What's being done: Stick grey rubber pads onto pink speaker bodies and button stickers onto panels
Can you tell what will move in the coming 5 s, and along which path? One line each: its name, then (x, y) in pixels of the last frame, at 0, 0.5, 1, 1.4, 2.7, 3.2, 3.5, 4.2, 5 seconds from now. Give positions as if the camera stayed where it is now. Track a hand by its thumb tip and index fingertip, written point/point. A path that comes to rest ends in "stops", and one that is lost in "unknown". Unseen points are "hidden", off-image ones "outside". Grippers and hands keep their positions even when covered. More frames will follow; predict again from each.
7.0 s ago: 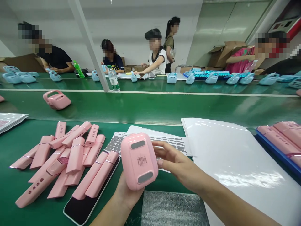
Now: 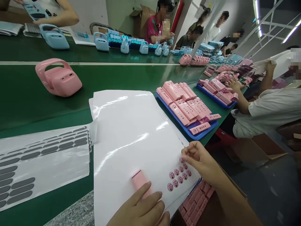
long pink button panel: (143, 187) (149, 189) (149, 190) (149, 189) (127, 166) stops
round pink button sticker: (183, 158) (147, 182) (147, 181) (147, 181) (132, 145) stops
left hand: (167, 214)/(169, 213) outside outside outside (17, 191)/(22, 169) unknown
right hand: (181, 155)/(188, 152) (153, 175)/(155, 166) (154, 173)/(154, 169) (153, 173)/(152, 171) unknown

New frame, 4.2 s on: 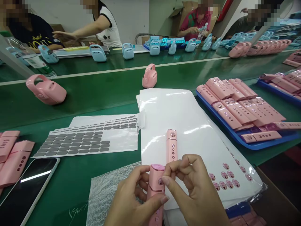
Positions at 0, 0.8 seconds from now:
left hand: (164, 196)/(156, 171) (163, 187)/(156, 169)

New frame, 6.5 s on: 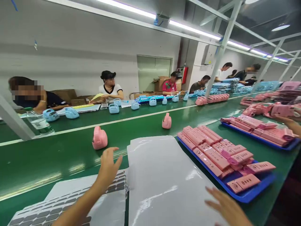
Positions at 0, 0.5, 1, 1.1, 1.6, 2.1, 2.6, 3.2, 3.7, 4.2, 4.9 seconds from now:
pink speaker body: (99, 139) (98, 140) (35, 221) outside outside outside outside outside outside outside outside
grey rubber pad: hidden hidden hidden hidden hidden hidden (78, 193) (55, 215) (58, 212) (60, 212) outside
left hand: (121, 154)/(119, 149) (93, 136)/(92, 135) outside/(43, 207) outside/(36, 220) outside/(42, 225) outside outside outside outside outside outside

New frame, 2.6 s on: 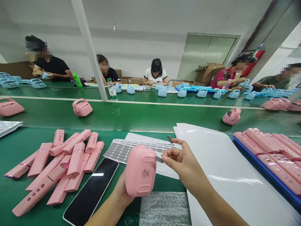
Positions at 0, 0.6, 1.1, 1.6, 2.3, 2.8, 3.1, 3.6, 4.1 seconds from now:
pink speaker body: (141, 171) (144, 178) (145, 178) (144, 178) (140, 174) (137, 170) stops
grey rubber pad: (159, 159) (154, 169) (154, 168) (154, 167) (144, 162) (140, 159) stops
grey rubber pad: (170, 139) (166, 144) (166, 144) (166, 144) (163, 183) (145, 187) stops
left hand: (141, 165)/(140, 165) (145, 165)/(146, 166) (144, 162)/(147, 170) (146, 165)/(148, 166) (143, 165)/(140, 171) (140, 163)/(148, 167) stops
right hand: (162, 154)/(169, 142) (160, 165)/(166, 148) (160, 164)/(167, 147) (160, 163)/(166, 149) (166, 177)/(162, 172) (151, 181)/(151, 188) (153, 181)/(152, 189) (150, 180)/(149, 187) (149, 183)/(149, 190)

